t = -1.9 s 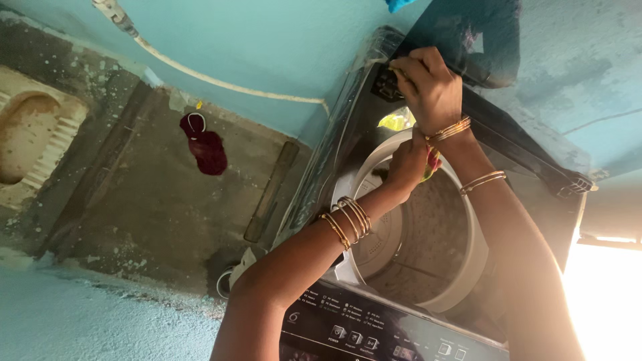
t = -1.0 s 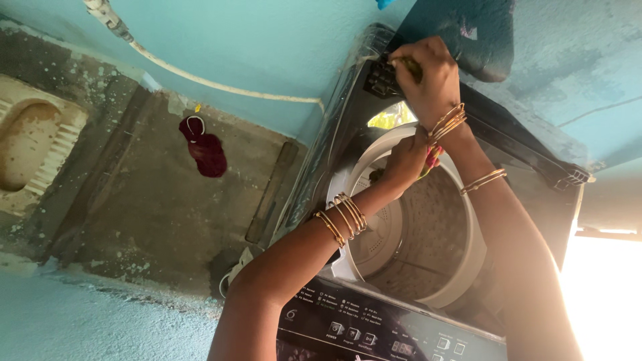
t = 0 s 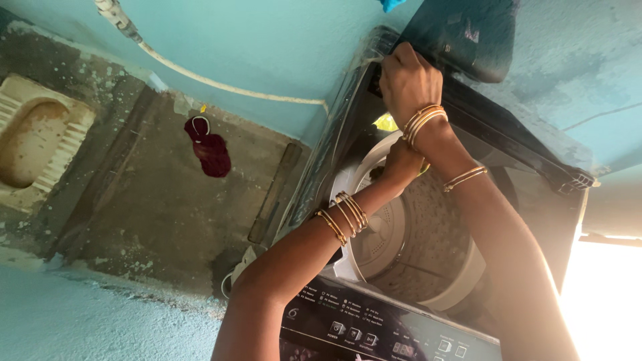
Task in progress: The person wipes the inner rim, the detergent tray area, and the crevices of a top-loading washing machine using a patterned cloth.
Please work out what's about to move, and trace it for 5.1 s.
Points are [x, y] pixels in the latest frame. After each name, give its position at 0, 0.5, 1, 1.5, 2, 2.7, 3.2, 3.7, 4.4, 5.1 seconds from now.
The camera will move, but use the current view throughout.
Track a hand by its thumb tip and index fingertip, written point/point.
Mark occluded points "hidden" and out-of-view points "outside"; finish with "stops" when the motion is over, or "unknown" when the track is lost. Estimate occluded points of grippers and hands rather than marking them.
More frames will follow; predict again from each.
green and red patterned cloth: [424, 167] [426, 166] [429, 163] [421, 158] [440, 138] [431, 180] [434, 191] [428, 178] [435, 155] [423, 145]
left hand: [427, 141]/[426, 155] [427, 145]/[432, 154] [425, 142]/[430, 154] [423, 140]/[425, 140] [423, 110]/[406, 83] [435, 116]/[424, 137] [453, 140]/[452, 140] [447, 123]/[429, 128] [428, 125]/[433, 147] [412, 117]/[421, 124]
right hand: [386, 73]/[389, 72] [386, 74]/[383, 64] [388, 64]/[388, 59] [389, 71]/[392, 64] [434, 95]/[431, 94] [437, 142]/[442, 127] [461, 143]/[455, 148] [439, 153]/[458, 132] [429, 90]/[431, 81] [391, 69]/[396, 62]

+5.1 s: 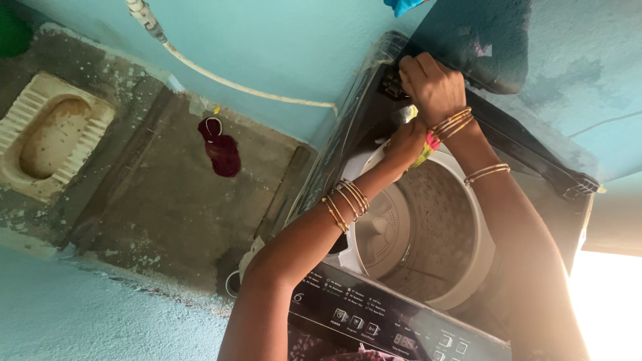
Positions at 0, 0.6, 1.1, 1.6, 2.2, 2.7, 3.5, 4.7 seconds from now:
green and red patterned cloth: [429, 144] [435, 139] [436, 147] [424, 150] [436, 154] stops
left hand: [420, 118]/[429, 126] [427, 113]/[430, 131] [431, 118]/[434, 141] [419, 120]/[420, 132] [432, 125]/[439, 138] [431, 125]/[435, 140] [430, 123]/[432, 143] [431, 131]/[427, 145]
right hand: [401, 70]/[405, 64] [406, 75]/[407, 67] [410, 74]/[411, 65] [399, 71]/[409, 71] [425, 71]/[430, 63] [413, 80]/[415, 72] [408, 79]/[408, 76] [410, 81]/[413, 77]

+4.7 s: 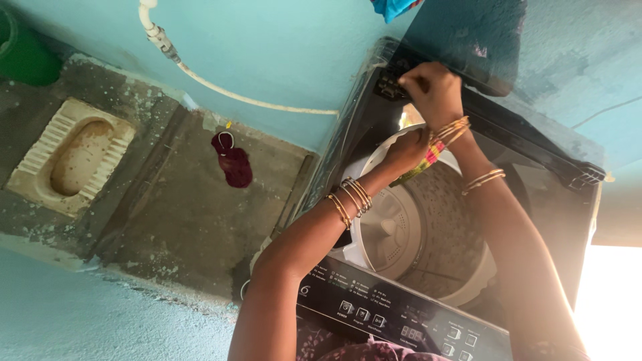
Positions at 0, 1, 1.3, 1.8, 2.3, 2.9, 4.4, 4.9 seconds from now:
green and red patterned cloth: [432, 152] [428, 160] [427, 151] [427, 161] [422, 163] [417, 168] [463, 199] [473, 201]
left hand: [430, 127]/[427, 142] [430, 139]/[422, 147] [425, 129]/[418, 141] [432, 138]/[417, 152] [427, 141]/[418, 148] [425, 143]/[408, 155] [438, 171]/[455, 147] [438, 192]/[428, 186]
right hand: [404, 80]/[407, 76] [412, 90]/[409, 77] [428, 86]/[419, 76] [421, 82]/[420, 75] [418, 86]/[418, 79] [431, 98]/[436, 95] [518, 148]/[515, 146] [574, 149]/[573, 145]

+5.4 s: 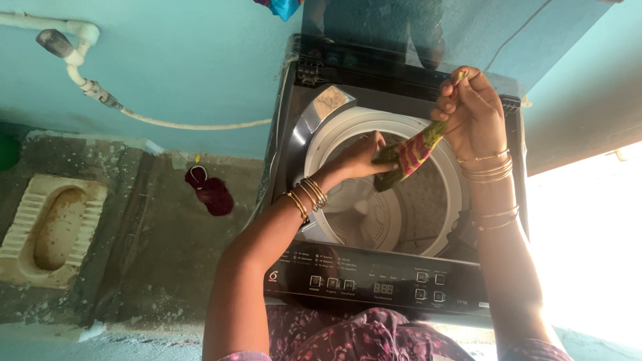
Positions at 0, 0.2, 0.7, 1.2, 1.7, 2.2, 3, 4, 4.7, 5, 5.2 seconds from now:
green and red patterned cloth: [411, 153] [410, 148] [393, 163] [359, 177] [380, 161] [388, 168] [388, 170] [384, 155] [361, 151] [347, 177] [340, 178]
left hand: [393, 169]/[379, 148] [378, 161]/[376, 142] [372, 140]/[379, 134] [387, 144]/[381, 140] [384, 121]/[379, 101] [382, 118]/[371, 129] [383, 127]/[373, 148] [383, 113]/[381, 136] [364, 140]/[358, 147] [354, 136]/[349, 141] [352, 134]/[347, 138]
right hand: [466, 79]/[461, 79] [483, 76]/[477, 75] [425, 159]/[433, 148] [406, 129]/[389, 133] [386, 131]/[388, 118] [378, 138]/[388, 121] [381, 136]/[383, 126] [385, 131]/[392, 117] [346, 87]/[345, 86] [329, 76]/[331, 78] [330, 75]/[332, 76]

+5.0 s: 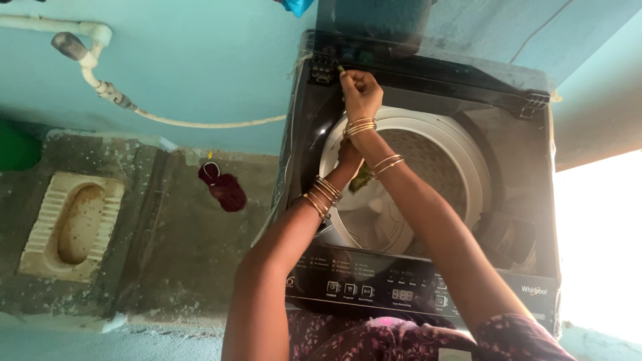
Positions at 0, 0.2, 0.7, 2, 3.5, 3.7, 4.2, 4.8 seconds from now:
green and red patterned cloth: [361, 175] [354, 177] [359, 159] [334, 159] [333, 111] [322, 117] [316, 127] [327, 115]
left hand: [368, 133]/[363, 138] [366, 131]/[361, 135] [367, 131]/[359, 131] [336, 122]/[329, 121] [328, 125]/[332, 112] [313, 125]/[313, 112] [307, 135]/[307, 131] [323, 131]/[324, 122]
right hand: [344, 72]/[345, 74] [345, 71]/[347, 72] [340, 64]/[341, 68] [345, 75]/[348, 76] [357, 64]/[356, 67] [350, 70]/[349, 74] [334, 69]/[338, 69] [335, 70]/[336, 54]

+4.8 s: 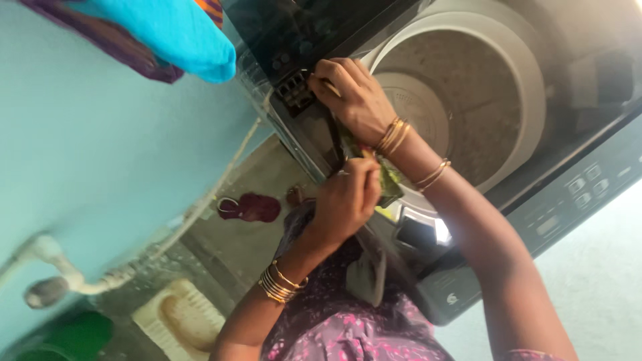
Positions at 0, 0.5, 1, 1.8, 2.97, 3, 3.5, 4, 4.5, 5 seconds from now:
green and red patterned cloth: [367, 156] [374, 152] [365, 149] [369, 173] [357, 132] [357, 131] [349, 140] [349, 160] [358, 195] [352, 172]
left hand: [377, 174]/[372, 166] [382, 177]/[380, 166] [377, 177]/[375, 169] [371, 174]/[366, 166] [371, 176]/[369, 163] [372, 177]/[369, 163] [373, 176]/[370, 164] [361, 188]/[360, 181] [353, 190]/[350, 183] [354, 191]/[354, 184]
right hand: [323, 96]/[312, 81] [333, 88]/[333, 75] [329, 79]/[323, 70] [321, 95]/[308, 79] [343, 72]/[338, 57] [342, 72]/[338, 57] [318, 91]/[312, 80] [307, 98]/[308, 88] [299, 103]/[292, 93] [321, 108]/[300, 92]

